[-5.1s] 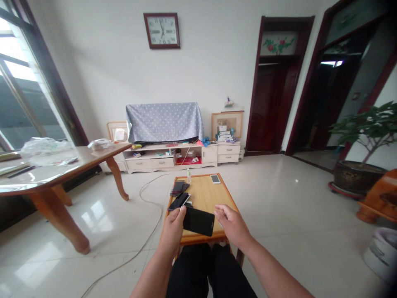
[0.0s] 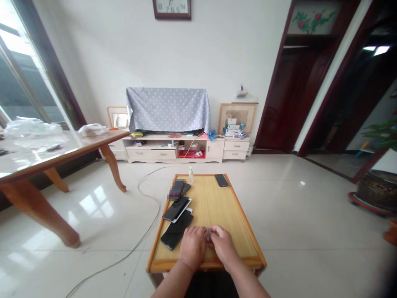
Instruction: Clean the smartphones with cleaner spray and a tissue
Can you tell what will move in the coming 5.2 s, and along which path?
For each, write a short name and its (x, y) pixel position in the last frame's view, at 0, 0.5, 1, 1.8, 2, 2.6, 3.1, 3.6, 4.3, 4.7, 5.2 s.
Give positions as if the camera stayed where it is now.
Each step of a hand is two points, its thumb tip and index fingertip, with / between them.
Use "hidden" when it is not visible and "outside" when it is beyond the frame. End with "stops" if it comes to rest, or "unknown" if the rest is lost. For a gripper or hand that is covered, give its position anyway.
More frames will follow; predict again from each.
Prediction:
black smartphone with white sticker: (176, 230) (176, 230) (176, 230) (181, 229) (181, 231) (188, 232) (203, 245) (220, 275) outside outside outside
crumpled white tissue: (208, 235) (204, 238) (205, 240) (206, 240) (206, 240) (213, 238) (224, 255) outside outside hidden hidden
left hand: (206, 232)/(207, 236) (201, 236)/(203, 235) (180, 241)/(167, 227) (181, 245)/(170, 227) (181, 247)/(171, 229) (188, 254)/(177, 234) (206, 289)/(195, 265) outside unknown
right hand: (208, 232)/(206, 230) (203, 236)/(200, 237) (207, 236)/(207, 242) (208, 236)/(208, 243) (208, 237)/(208, 243) (217, 236)/(213, 236) (224, 264)/(221, 258) outside outside unknown

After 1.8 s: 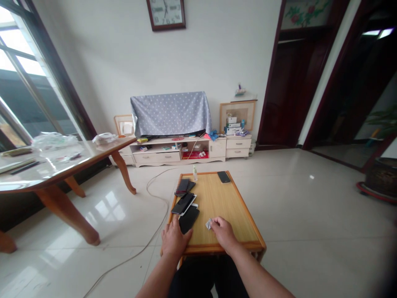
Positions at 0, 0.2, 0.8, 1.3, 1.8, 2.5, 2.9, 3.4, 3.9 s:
black smartphone with white sticker: (188, 219) (188, 221) (194, 219) (207, 227) (218, 242) (212, 264) (210, 253) (203, 256) (214, 267)
crumpled white tissue: (209, 224) (209, 224) (214, 221) (220, 227) (209, 294) outside outside outside (246, 282)
left hand: (188, 229)/(179, 215) (189, 231)/(180, 217) (194, 233)/(184, 218) (208, 251)/(198, 234) outside/(207, 285) outside outside outside outside
right hand: (211, 221)/(211, 226) (211, 221)/(211, 227) (217, 218)/(214, 220) (220, 233)/(218, 229) (226, 281)/(223, 273) outside outside outside outside/(243, 297)

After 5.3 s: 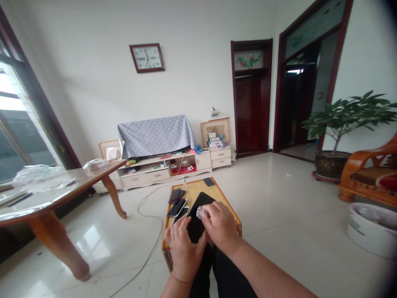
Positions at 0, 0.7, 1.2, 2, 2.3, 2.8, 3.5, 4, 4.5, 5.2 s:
black smartphone with white sticker: (198, 217) (204, 221) (208, 225) (198, 213) (204, 217) (203, 213) (204, 214) (201, 221) stops
crumpled white tissue: (200, 213) (205, 206) (212, 215) (205, 220) (207, 207) (203, 216) (199, 212) (199, 217) (206, 207) (209, 208)
left hand: (200, 229)/(190, 219) (203, 232)/(199, 220) (203, 234)/(203, 215) (205, 226)/(192, 208) (207, 231)/(197, 211) (204, 232)/(198, 213) stops
right hand: (205, 211)/(204, 211) (209, 206)/(202, 204) (211, 216)/(212, 219) (205, 217)/(203, 221) (206, 204)/(209, 203) (207, 221)/(200, 214) (203, 224)/(195, 214) (204, 218)/(196, 212) (212, 212)/(203, 208) (212, 206)/(214, 207)

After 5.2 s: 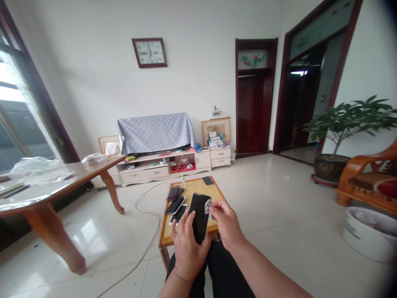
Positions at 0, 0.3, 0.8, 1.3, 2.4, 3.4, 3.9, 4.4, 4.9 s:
black smartphone with white sticker: (198, 217) (204, 220) (202, 219) (205, 219) (196, 215) (191, 220) (197, 226) (200, 222) (203, 218)
crumpled white tissue: (208, 207) (213, 199) (213, 201) (211, 201) (205, 206) (199, 211) (210, 210) (204, 216) (197, 222)
left hand: (203, 231)/(195, 213) (203, 234)/(199, 219) (202, 233)/(198, 216) (204, 234)/(202, 216) (186, 214)/(198, 208) (184, 218)/(194, 212) (187, 218)/(194, 218) (202, 237)/(190, 218) (196, 234)/(194, 218)
right hand: (211, 205)/(213, 206) (215, 198)/(217, 201) (215, 200)/(217, 203) (215, 201)/(216, 203) (211, 208)/(209, 205) (203, 212)/(201, 208) (207, 208)/(207, 201) unknown

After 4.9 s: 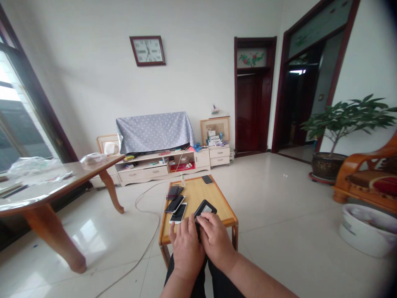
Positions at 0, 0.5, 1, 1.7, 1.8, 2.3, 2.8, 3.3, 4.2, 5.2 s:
black smartphone with white sticker: (203, 215) (198, 220) (192, 229) (183, 225) (184, 223) (182, 222) (177, 220) (183, 218) stops
crumpled white tissue: (197, 219) hidden hidden (185, 216) (186, 214) (193, 206) (186, 204) (175, 222) (177, 221) (199, 209)
left hand: (196, 231)/(194, 215) (192, 236)/(190, 218) (192, 239)/(186, 220) (180, 240)/(174, 222) (178, 241)/(174, 221) (181, 236)/(171, 220) (181, 231)/(167, 218) (178, 234)/(173, 217) stops
right hand: (206, 226)/(197, 217) (198, 237)/(191, 219) (196, 226)/(188, 210) (190, 236)/(181, 219) (188, 240)/(177, 223) (195, 229)/(189, 212) (188, 233)/(185, 211) (182, 245)/(175, 224) (189, 236)/(180, 220) (204, 214)/(199, 212)

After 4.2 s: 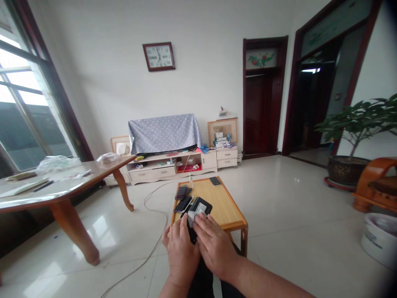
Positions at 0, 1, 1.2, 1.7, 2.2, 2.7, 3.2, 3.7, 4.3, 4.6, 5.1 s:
black smartphone with white sticker: (197, 216) (196, 218) (197, 219) (204, 217) (205, 223) (201, 218) (211, 217) (216, 228) (222, 229) (214, 215) (214, 215)
crumpled white tissue: (192, 219) (213, 208) (214, 213) (199, 221) (206, 207) (215, 211) (206, 221) (215, 208) (227, 219) hidden hidden
left hand: (194, 232)/(188, 216) (195, 231)/(187, 214) (197, 232)/(189, 215) (200, 234)/(195, 216) (205, 235)/(199, 217) (200, 230)/(191, 214) (208, 233)/(202, 214) (214, 237)/(210, 218) (204, 235)/(213, 211) (214, 229)/(202, 210) (214, 233)/(206, 209)
right hand: (203, 233)/(194, 217) (217, 213)/(213, 211) (218, 210)/(216, 207) (208, 223)/(200, 219) (208, 214)/(203, 214) (214, 217)/(211, 216) (212, 219)/(209, 219) (217, 212)/(212, 210) (223, 223)/(224, 226) (219, 215)/(218, 219) (217, 221)/(219, 228)

